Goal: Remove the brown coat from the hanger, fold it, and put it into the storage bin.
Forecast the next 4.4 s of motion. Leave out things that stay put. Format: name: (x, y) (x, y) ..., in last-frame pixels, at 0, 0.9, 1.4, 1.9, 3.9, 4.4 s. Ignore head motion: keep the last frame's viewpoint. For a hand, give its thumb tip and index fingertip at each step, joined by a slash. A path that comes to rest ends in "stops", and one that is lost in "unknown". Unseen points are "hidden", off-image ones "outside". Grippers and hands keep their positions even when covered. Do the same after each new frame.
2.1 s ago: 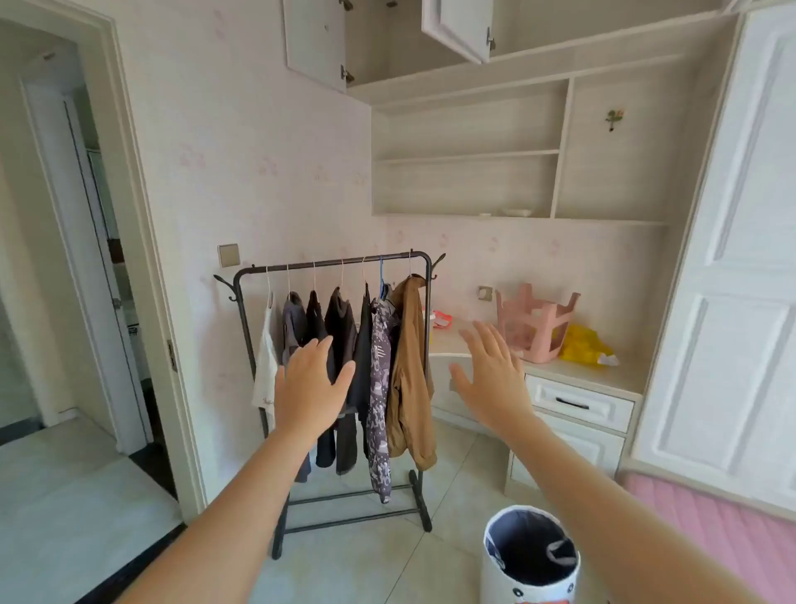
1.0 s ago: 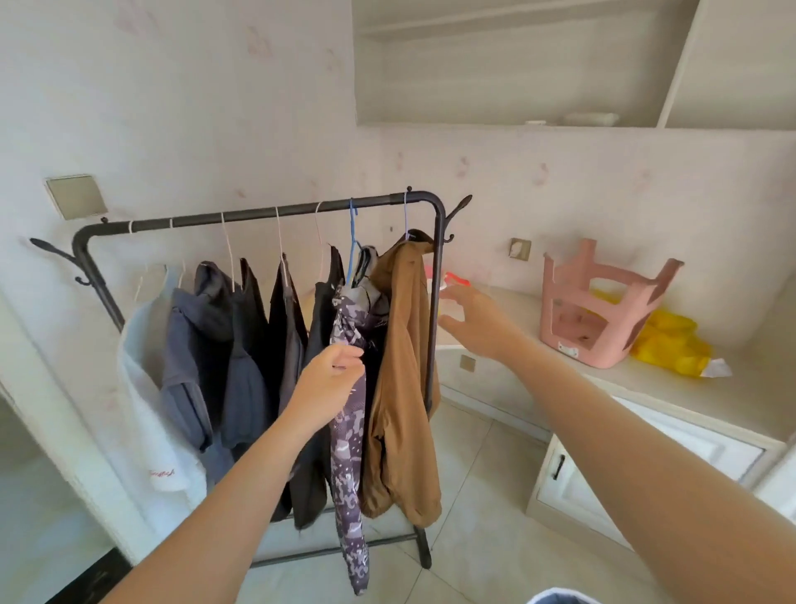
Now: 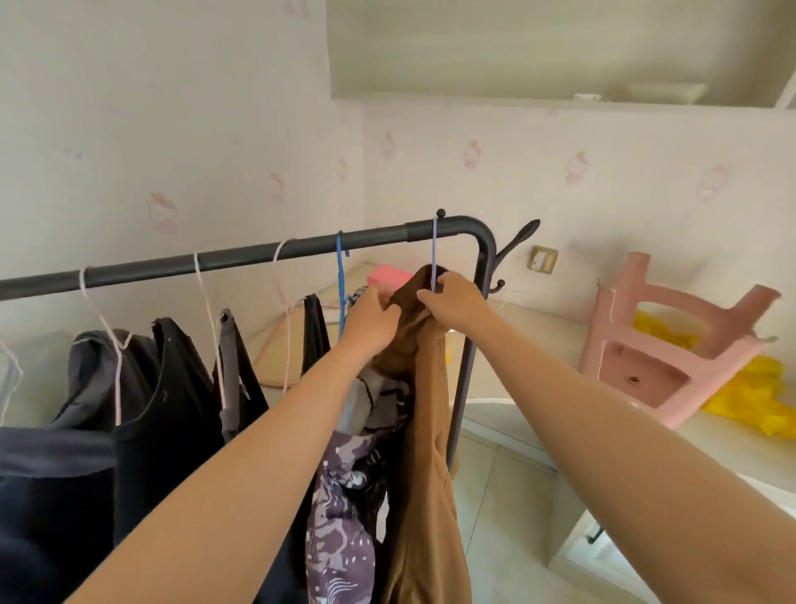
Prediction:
brown zip-up jacket: (423, 442) (478, 439) (522, 536) (551, 593) (423, 512) (459, 567)
lavender wire hanger: (434, 274) (444, 262) (530, 372) (654, 518) (439, 344) (444, 334)
left hand: (396, 304)/(393, 290) (413, 265)/(408, 255) (448, 324)/(452, 338) (520, 425)/(515, 443) (396, 379)/(400, 385) (465, 436)/(476, 445)
right hand: (423, 293)/(429, 300) (446, 263)/(442, 283) (545, 367)/(523, 364) (655, 478)/(678, 531) (435, 293)/(432, 309) (564, 552)/(546, 516)

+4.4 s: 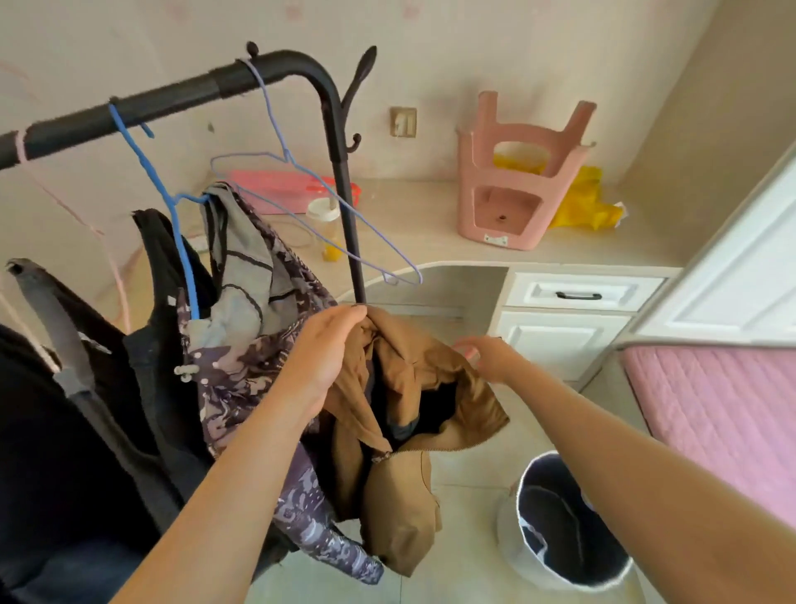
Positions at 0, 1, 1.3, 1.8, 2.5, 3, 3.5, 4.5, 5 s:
brown zip-up jacket: (400, 417) outside outside hidden hidden outside outside outside outside
left hand: (365, 302)/(377, 305) (626, 492)/(637, 516) outside outside unknown
right hand: (474, 368)/(456, 348) outside outside unknown

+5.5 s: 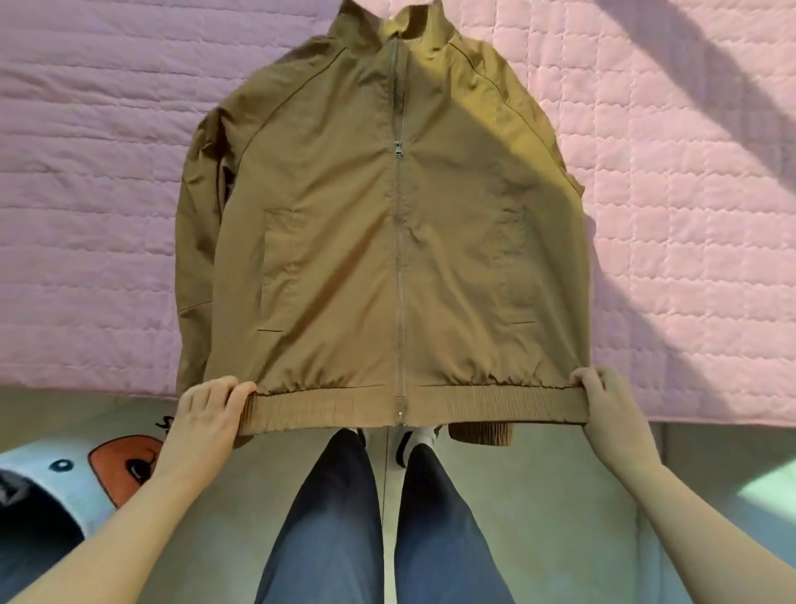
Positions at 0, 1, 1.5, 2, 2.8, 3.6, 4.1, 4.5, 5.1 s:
brown zip-up jacket: (398, 230) (391, 232) (408, 230) (450, 220) (485, 186) (466, 175) (427, 200) (388, 257) (398, 228)
left hand: (208, 441)/(239, 386) (444, 307)/(452, 298) (496, 292)/(498, 263) (505, 284)/(499, 260) (582, 206)/(583, 170) (600, 151)/(585, 137) (455, 95)/(437, 93) (341, 183)/(311, 176) (328, 178)/(334, 168)
right hand: (601, 421)/(576, 384) (542, 317)/(545, 311) (559, 302)/(556, 303) outside outside/(781, 192) outside (462, 23)/(466, 1) (357, 225)/(354, 216) (508, 171)/(498, 194)

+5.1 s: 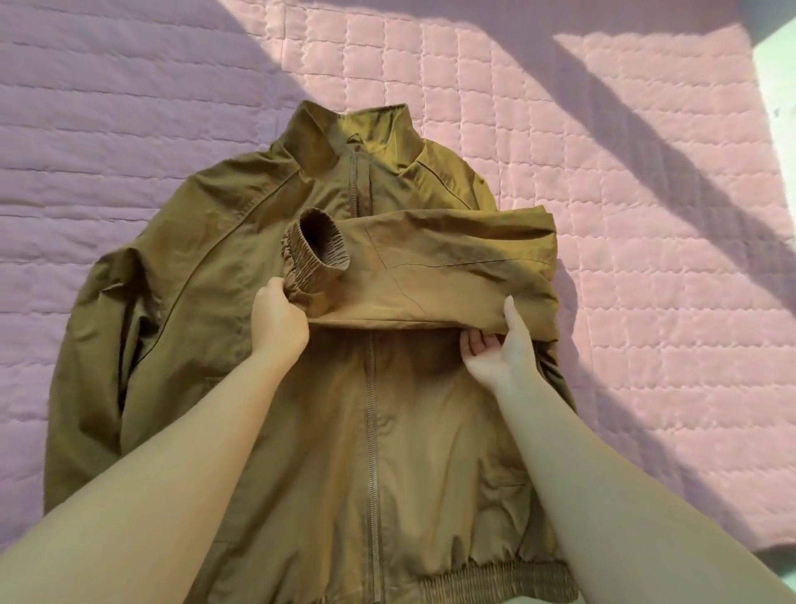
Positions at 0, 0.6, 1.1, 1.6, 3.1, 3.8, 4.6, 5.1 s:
brown zip-up jacket: (371, 361) (364, 366) (362, 365) (378, 360) (381, 382) (371, 390) (363, 384) (356, 377)
left hand: (278, 304)/(285, 286) (189, 261)/(186, 247) (244, 299)/(194, 280) (421, 241)/(407, 195) (393, 345)/(405, 305) (443, 434)/(458, 440) (431, 375)/(446, 322) (250, 349)/(200, 333)
right hand: (499, 293)/(484, 309) (415, 290)/(402, 288) (376, 320)/(373, 340) (470, 213)/(484, 224) (476, 408)/(496, 360) (474, 576)/(457, 486) (476, 435)/(487, 393) (380, 355)/(393, 312)

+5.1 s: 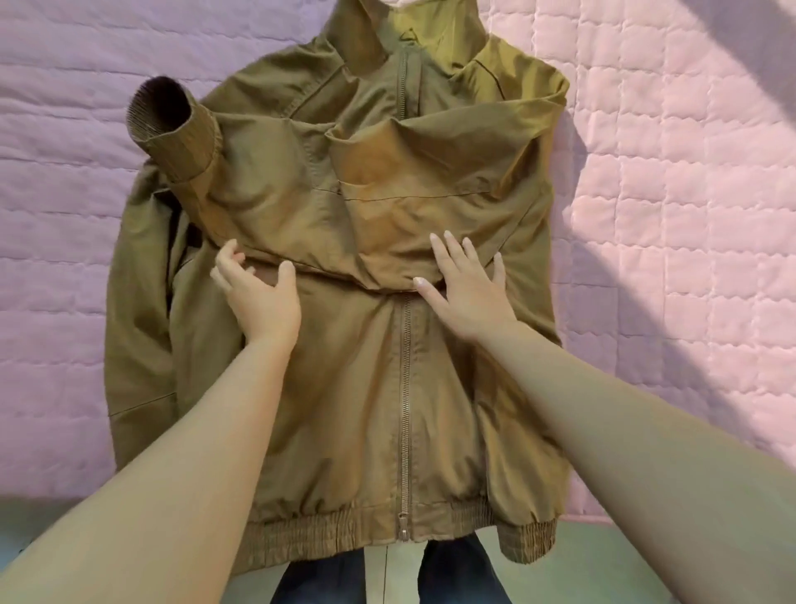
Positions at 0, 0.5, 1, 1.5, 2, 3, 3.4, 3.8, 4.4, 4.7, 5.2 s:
brown zip-up jacket: (392, 299) (359, 297) (356, 273) (396, 285) (400, 291) (332, 317) (250, 328) (212, 277) (187, 249) (49, 229) (39, 212)
left hand: (286, 261)/(237, 241) (174, 163)/(167, 140) (286, 218)/(247, 135) (377, 268)/(365, 214) (389, 268)/(367, 194) (163, 406)/(141, 394) outside outside outside outside outside
right hand: (419, 277)/(436, 234) (256, 217)/(308, 168) (322, 82)/(314, 85) (476, 202)/(493, 195) (453, 240)/(458, 201) (175, 401)/(176, 392) (99, 394)/(77, 367) (68, 312)/(38, 261) (22, 292)/(10, 271) outside outside

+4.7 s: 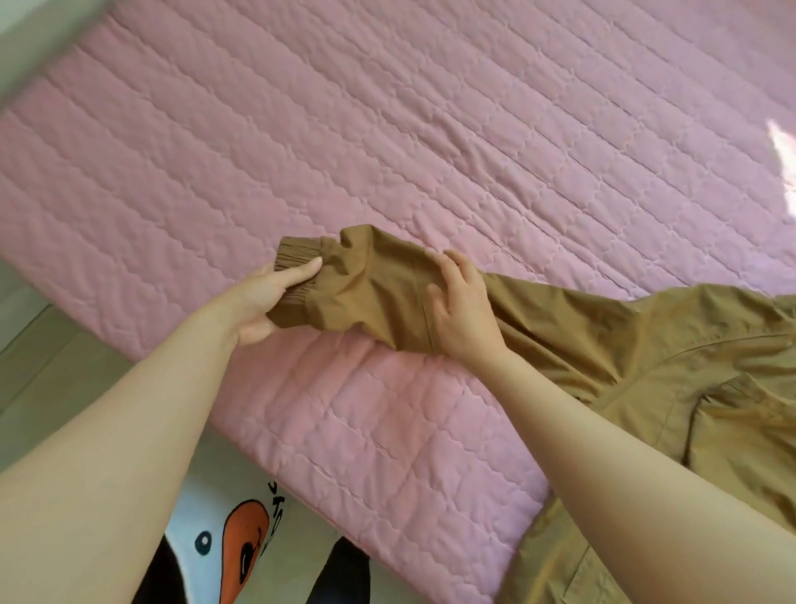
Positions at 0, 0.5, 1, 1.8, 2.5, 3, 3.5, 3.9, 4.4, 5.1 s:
brown zip-up jacket: (684, 430) (629, 379) (641, 435) (744, 561) (761, 557) (762, 546) (793, 547) (769, 537) (770, 532) (787, 548)
left hand: (323, 265)/(331, 265) (272, 218)/(259, 216) (387, 211)/(377, 187) (590, 393)/(566, 349) (771, 530)/(775, 513) (768, 505)/(777, 497) (745, 414)/(732, 381) (727, 344)/(739, 334) (785, 328)/(792, 315) (795, 531)/outside
right hand: (432, 285)/(431, 251) (439, 255)/(460, 222) (335, 269)/(362, 226) outside unknown

